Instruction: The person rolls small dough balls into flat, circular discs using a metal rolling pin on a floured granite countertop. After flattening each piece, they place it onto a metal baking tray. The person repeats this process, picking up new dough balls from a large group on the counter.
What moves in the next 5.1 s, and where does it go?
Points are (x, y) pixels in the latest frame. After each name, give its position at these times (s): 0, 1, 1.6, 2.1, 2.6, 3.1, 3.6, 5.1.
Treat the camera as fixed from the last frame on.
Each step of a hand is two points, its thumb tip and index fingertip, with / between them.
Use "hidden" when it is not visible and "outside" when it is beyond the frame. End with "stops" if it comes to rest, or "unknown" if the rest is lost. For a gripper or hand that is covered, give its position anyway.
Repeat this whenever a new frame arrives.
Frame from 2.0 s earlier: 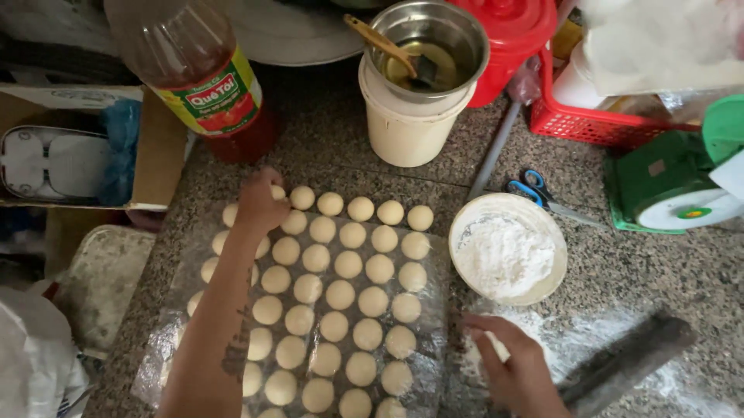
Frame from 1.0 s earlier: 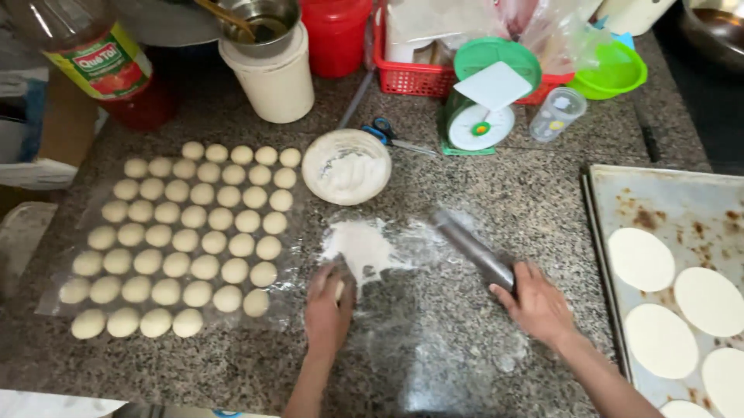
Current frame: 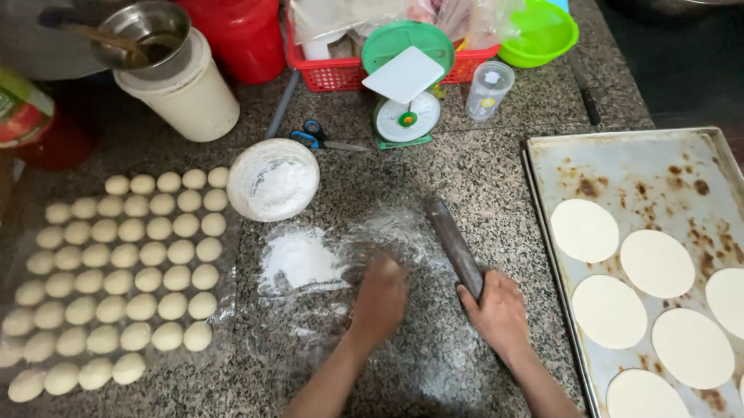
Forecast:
piece of pale dough: hidden (370, 314) (380, 316) (386, 312) (384, 310) (389, 314) (394, 318) (389, 301)
dark metal rolling pin: (471, 276) (474, 282) (472, 281) (469, 276) (468, 272) (469, 273) (469, 276) (400, 296)
left hand: (403, 281)/(403, 277) (365, 275)/(381, 295) (382, 280)/(392, 304) (410, 302)/(394, 267) (342, 247)/(325, 228) (425, 277)/(413, 246) (400, 308)/(400, 301) (378, 281)/(368, 254)
right hand: (460, 288)/(481, 282) (456, 292)/(482, 293) (456, 292)/(482, 292) (455, 291)/(480, 290) (457, 290)/(482, 287) (454, 288)/(481, 291) (454, 291)/(480, 290) (392, 290)/(407, 262)

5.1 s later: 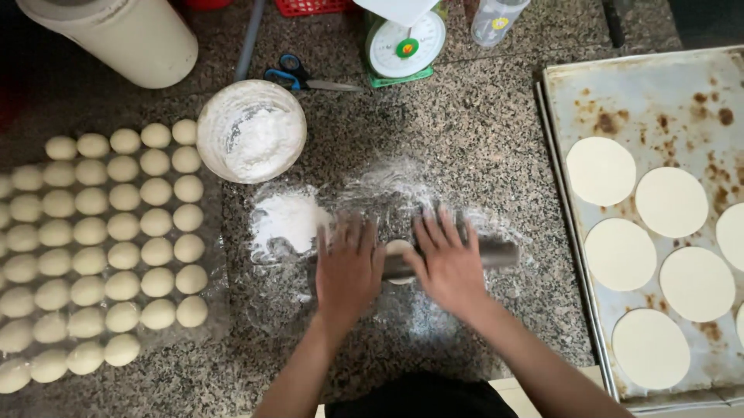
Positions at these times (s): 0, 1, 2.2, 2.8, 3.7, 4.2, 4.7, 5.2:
piece of pale dough: (399, 262) (405, 262) (414, 254) (413, 259) (415, 266) (417, 256) (415, 256) (438, 285)
dark metal rolling pin: (416, 262) (480, 228) (434, 237) (435, 293) (438, 278) (434, 232) (440, 284) (502, 236)
left hand: (386, 243)/(372, 214) (407, 252)/(399, 234) (397, 188)/(379, 149) (380, 307)/(393, 277) (390, 281)/(382, 252) (386, 172)/(374, 142) (384, 298)/(392, 269) (446, 273)/(435, 264)
right hand: (403, 252)/(416, 219) (469, 245)/(482, 216) (425, 194)/(447, 159) (441, 304)/(434, 273) (446, 287)/(438, 262) (432, 181)/(454, 151) (444, 293)/(441, 267) (490, 255)/(510, 227)

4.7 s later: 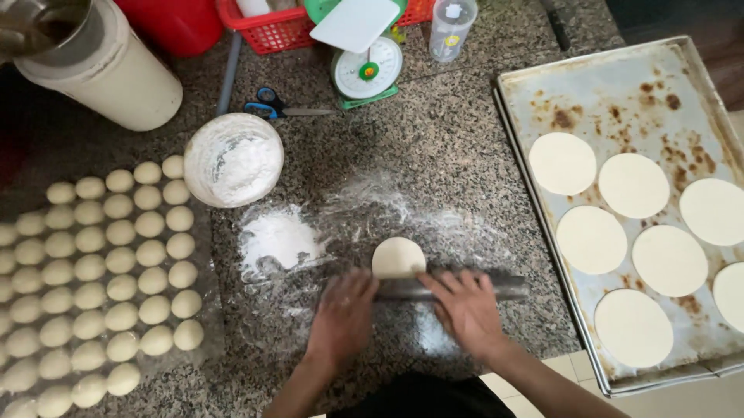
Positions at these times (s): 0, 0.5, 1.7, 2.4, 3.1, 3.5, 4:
piece of pale dough: (399, 264) (425, 290) (402, 262) (419, 279) (403, 267) (405, 258) (406, 269)
dark metal rolling pin: (424, 288) (479, 237) (421, 270) (483, 237) (416, 273) (415, 247) (445, 279)
left hand: (373, 308)/(378, 278) (431, 277)/(420, 270) (384, 280)/(376, 246) (425, 264)/(412, 259) (380, 253)/(365, 224) (374, 218)/(363, 186) (379, 289)/(372, 256)
right hand: (429, 296)/(424, 272) (470, 256)/(485, 228) (410, 276)/(423, 236) (477, 256)/(491, 227) (412, 256)/(422, 227) (409, 225)/(428, 185) (458, 288)/(447, 261)

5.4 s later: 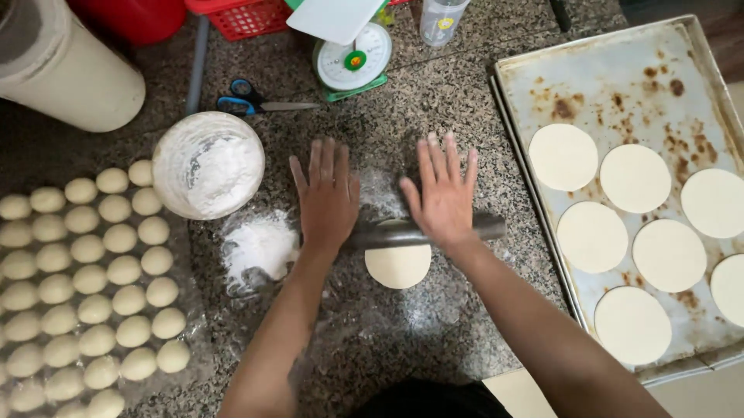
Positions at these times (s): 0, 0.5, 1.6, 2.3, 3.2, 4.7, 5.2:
piece of pale dough: (398, 255) (399, 268) (399, 268) (396, 263) (387, 289) (392, 262) (400, 265)
dark metal rolling pin: (406, 232) (413, 298) (412, 302) (409, 275) (484, 252) (408, 273) (477, 255)
left hand: (356, 175)/(343, 147) (364, 320)/(374, 288) (369, 307)/(358, 276) (371, 274)/(362, 241) (379, 282)/(373, 269) (367, 263)/(356, 229) (385, 253)/(376, 222)
right hand: (402, 181)/(421, 144) (427, 307)/(412, 274) (420, 311)/(412, 280) (404, 281)/(413, 238) (476, 269)/(495, 236) (398, 265)/(415, 220) (474, 282)/(489, 251)

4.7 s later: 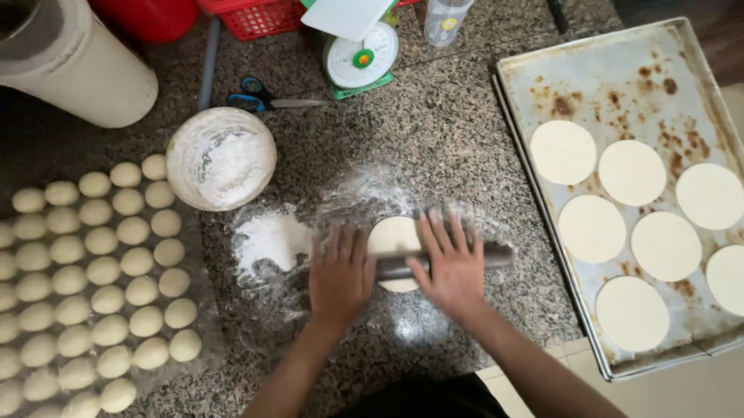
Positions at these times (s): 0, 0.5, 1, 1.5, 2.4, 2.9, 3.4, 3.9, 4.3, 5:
piece of pale dough: (398, 253) (405, 257) (430, 267) (405, 256) (405, 253) (407, 253) (430, 261) (404, 253) stops
dark metal rolling pin: (413, 264) (479, 247) (484, 215) (425, 285) (417, 248) (475, 234) (490, 217) (423, 282) (419, 261) (427, 291)
left hand: (373, 255)/(362, 222) (390, 246)/(381, 216) (416, 259)/(405, 267) (385, 298)/(366, 273) (370, 219)/(353, 190) (389, 255)/(372, 226) (424, 255)/(418, 256) (383, 286)/(364, 254) (378, 243)/(364, 214) (381, 315)/(388, 282)
right hand: (404, 256)/(419, 213) (476, 273)/(490, 243) (483, 231)/(493, 203) (431, 294)/(428, 263) (407, 218)/(417, 179) (473, 257)/(479, 228) (480, 239)/(495, 212) (425, 287)/(423, 256) (417, 240)/(421, 204) (437, 298)/(425, 267)

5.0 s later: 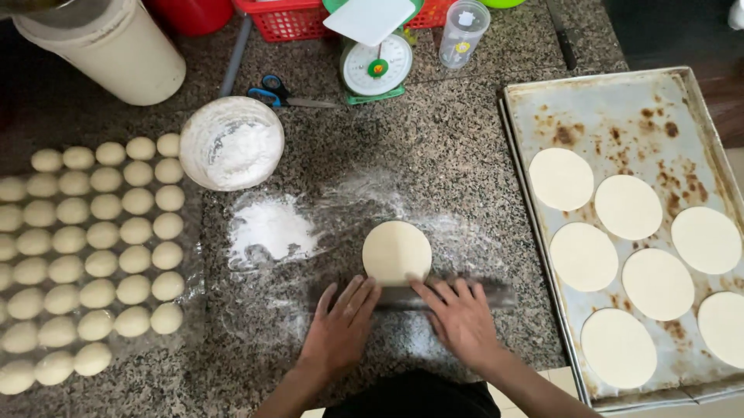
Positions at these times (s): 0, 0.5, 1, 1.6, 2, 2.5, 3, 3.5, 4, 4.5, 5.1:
piece of pale dough: (396, 254) (405, 265) (395, 259) (396, 252) (399, 251) (400, 257) (422, 269) (396, 258) (392, 256) (395, 256) (402, 260)
dark metal rolling pin: (413, 297) (479, 236) (429, 251) (407, 256) (407, 250) (448, 260) (490, 230) (409, 290) (406, 269) (410, 268) (475, 238)
left hand: (365, 315)/(375, 283) (406, 237)/(387, 228) (355, 272)/(347, 242) (371, 231)/(358, 200) (376, 220)/(356, 191) (376, 266)/(367, 234) (427, 260)/(418, 256) (373, 294)/(359, 263) (372, 252)/(360, 220) (376, 262)/(365, 235) (396, 239)/(382, 225)
right hand: (422, 305)/(414, 272) (472, 256)/(490, 230) (432, 273)/(434, 245) (416, 226)/(425, 200) (407, 223)/(422, 191) (451, 274)/(452, 253) (479, 251)/(500, 224) (418, 302)/(415, 273) (410, 246)/(416, 214) (404, 265)/(412, 221) (467, 259)/(486, 233)

